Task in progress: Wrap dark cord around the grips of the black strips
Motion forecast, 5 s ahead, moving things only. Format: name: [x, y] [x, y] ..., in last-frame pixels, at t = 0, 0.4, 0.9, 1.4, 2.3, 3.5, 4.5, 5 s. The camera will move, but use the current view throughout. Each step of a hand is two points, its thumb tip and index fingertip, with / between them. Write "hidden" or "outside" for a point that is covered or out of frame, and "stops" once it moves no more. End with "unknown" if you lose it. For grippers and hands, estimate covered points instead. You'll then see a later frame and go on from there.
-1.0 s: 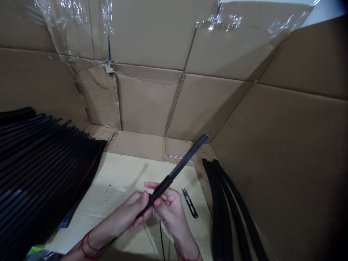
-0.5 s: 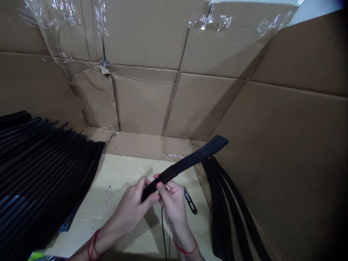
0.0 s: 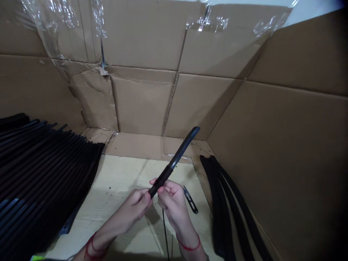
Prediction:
curved black strip: [157, 185] [159, 181] [159, 181] [154, 187] [157, 186] [153, 184] [147, 197] [145, 196]
dark cord: [164, 222] [164, 229] [167, 230] [164, 226] [170, 236] [163, 240] [164, 258] [162, 253]
left hand: [152, 190]/[150, 207] [150, 184]/[148, 201] [151, 187]/[148, 206] [146, 186]/[148, 204] [149, 192]/[149, 209] [147, 188]/[148, 206] [140, 189]/[141, 218] [137, 190]/[143, 223]
right hand: [157, 185]/[151, 185] [158, 183]/[159, 196] [154, 185]/[153, 194] [150, 189]/[150, 200] [153, 187]/[151, 196] [150, 187]/[148, 192] [143, 195]/[148, 207] [141, 196]/[145, 205]

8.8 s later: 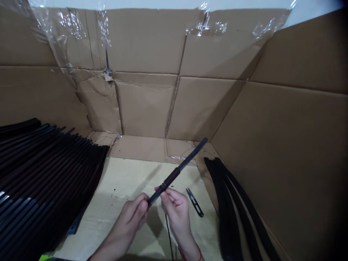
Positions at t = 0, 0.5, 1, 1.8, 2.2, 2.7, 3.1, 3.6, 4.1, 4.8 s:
dark cord: [168, 228] [169, 235] [168, 226] [165, 226] [167, 231] [167, 234] [168, 226] [168, 232] stops
left hand: [149, 197]/[150, 211] [153, 201]/[148, 207] [152, 202]/[152, 217] [154, 199]/[149, 204] [152, 196]/[150, 217] [154, 198]/[152, 215] [155, 200]/[151, 207] [155, 202]/[153, 213] [153, 195]/[151, 206] [152, 188]/[155, 211]
right hand: [161, 188]/[155, 194] [158, 190]/[154, 186] [160, 193]/[152, 190] [158, 190]/[152, 189] [156, 194]/[150, 189] [155, 192]/[152, 195] [157, 192]/[153, 191] [155, 197]/[151, 197] [157, 194]/[155, 198] [153, 195]/[154, 204]

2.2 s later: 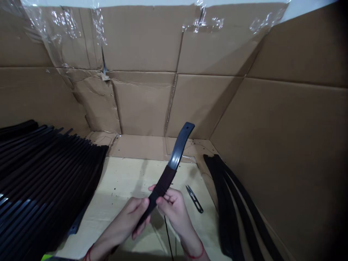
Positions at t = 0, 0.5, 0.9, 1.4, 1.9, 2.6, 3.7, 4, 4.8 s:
left hand: [151, 195]/[150, 216] [153, 197]/[151, 215] [154, 199]/[151, 206] [154, 201]/[153, 212] [152, 194]/[151, 205] [151, 188]/[154, 210] [144, 194]/[152, 217] [144, 195]/[147, 225] [152, 196]/[152, 202]
right hand: [155, 193]/[149, 188] [154, 191]/[151, 195] [156, 191]/[152, 190] [154, 196]/[150, 196] [156, 193]/[154, 197] [152, 194]/[153, 203] [151, 192]/[152, 195] [151, 193]/[145, 188] [153, 193]/[152, 188]

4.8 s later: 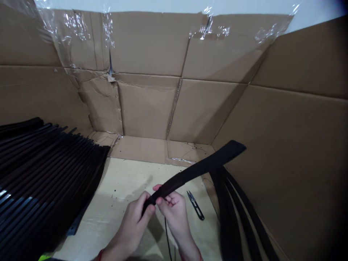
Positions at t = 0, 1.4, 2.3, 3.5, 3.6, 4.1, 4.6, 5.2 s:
curved black strip: [159, 194] [161, 194] [163, 192] [161, 207] [163, 187] [162, 204] [157, 203] [160, 201]
dark cord: [166, 231] [169, 231] [173, 240] [171, 244] [175, 243] [171, 239] [168, 251] [172, 242]
left hand: [154, 198]/[153, 205] [159, 203]/[155, 212] [156, 196]/[155, 210] [150, 197]/[154, 226] [154, 198]/[153, 213] [156, 204]/[157, 214] [151, 200]/[154, 217] [155, 193]/[158, 211]
right hand: [156, 195]/[154, 190] [164, 196]/[155, 189] [163, 191]/[157, 193] [158, 201]/[155, 204] [160, 195]/[157, 200] [150, 207]/[151, 203] [156, 206]/[147, 203] [159, 200]/[154, 201]

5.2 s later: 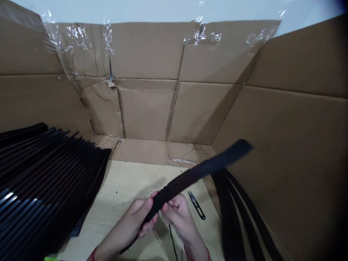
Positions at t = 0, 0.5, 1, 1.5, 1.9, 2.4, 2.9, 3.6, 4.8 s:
curved black strip: [160, 199] [160, 183] [160, 187] [159, 192] [156, 189] [162, 183] [150, 191] [152, 192] [159, 188]
dark cord: [172, 236] [171, 233] [171, 241] [170, 233] [169, 235] [176, 247] [171, 247] [165, 231] [174, 239]
left hand: [155, 190]/[159, 209] [151, 188]/[148, 199] [153, 192]/[153, 201] [153, 191]/[151, 211] [150, 190]/[153, 209] [152, 189]/[154, 208] [146, 189]/[145, 211] [142, 192]/[146, 218] [147, 190]/[148, 211]
right hand: [159, 197]/[155, 199] [161, 193]/[156, 194] [154, 192]/[151, 184] [156, 192]/[153, 195] [152, 191]/[152, 197] [162, 181]/[162, 193] [146, 193]/[149, 206] [156, 193]/[146, 189] [159, 189]/[158, 202]

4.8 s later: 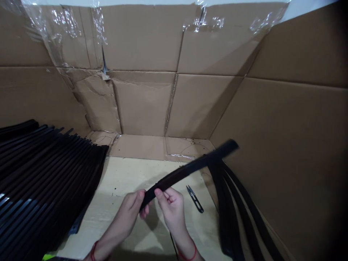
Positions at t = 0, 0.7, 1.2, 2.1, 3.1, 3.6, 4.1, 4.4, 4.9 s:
curved black strip: [158, 188] [159, 187] [155, 191] [160, 192] [159, 190] [158, 186] [159, 195] [160, 191] [161, 199]
dark cord: [172, 241] [176, 248] [169, 232] [170, 233] [173, 239] [171, 242] [173, 233] [176, 246] [171, 239]
left hand: [145, 190]/[147, 211] [150, 194]/[149, 208] [154, 200]/[149, 208] [154, 198]/[150, 207] [147, 190]/[149, 211] [153, 196]/[151, 201] [155, 195]/[156, 210] [154, 208]/[154, 217] [153, 202]/[156, 216]
right hand: [157, 189]/[156, 202] [156, 191]/[154, 192] [157, 192]/[150, 190] [155, 199]/[153, 191] [157, 191]/[157, 201] [159, 187]/[155, 185] [158, 189]/[153, 190] [157, 197]/[158, 209] [154, 200]/[152, 200]

